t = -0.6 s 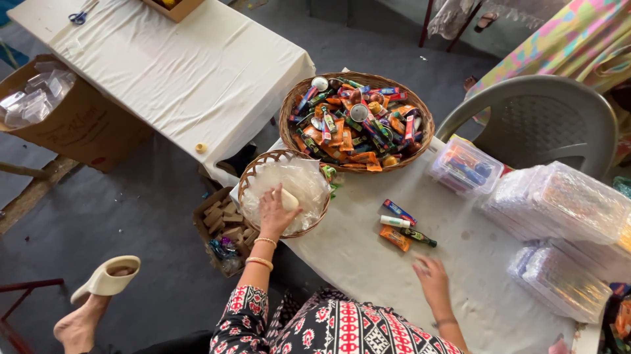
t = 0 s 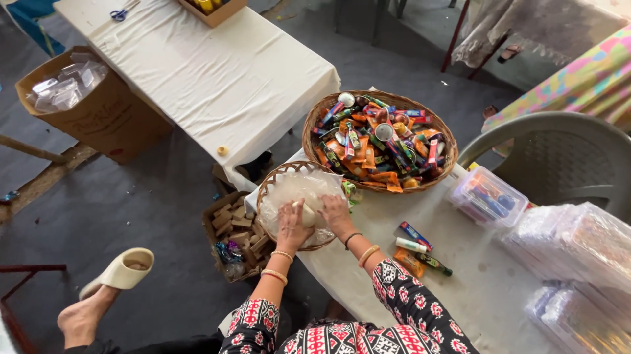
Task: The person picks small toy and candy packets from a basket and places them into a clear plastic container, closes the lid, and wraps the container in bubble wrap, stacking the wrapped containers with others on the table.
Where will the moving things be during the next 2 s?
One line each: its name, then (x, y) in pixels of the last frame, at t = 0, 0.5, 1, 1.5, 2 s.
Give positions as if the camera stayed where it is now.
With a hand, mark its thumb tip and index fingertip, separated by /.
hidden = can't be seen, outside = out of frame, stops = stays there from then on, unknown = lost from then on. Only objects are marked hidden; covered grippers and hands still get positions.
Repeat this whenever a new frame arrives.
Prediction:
small clear plastic bag: hidden (353, 188) (425, 279) (462, 332) outside
left hand: (314, 227)/(303, 197) (312, 225)/(304, 200) (394, 270)/(392, 250) (457, 329)/(452, 326) (464, 338)/(455, 338)
right hand: (317, 211)/(318, 193) (370, 194)/(368, 195) (433, 302)/(429, 295) (480, 334)/(472, 332) outside/(506, 353)

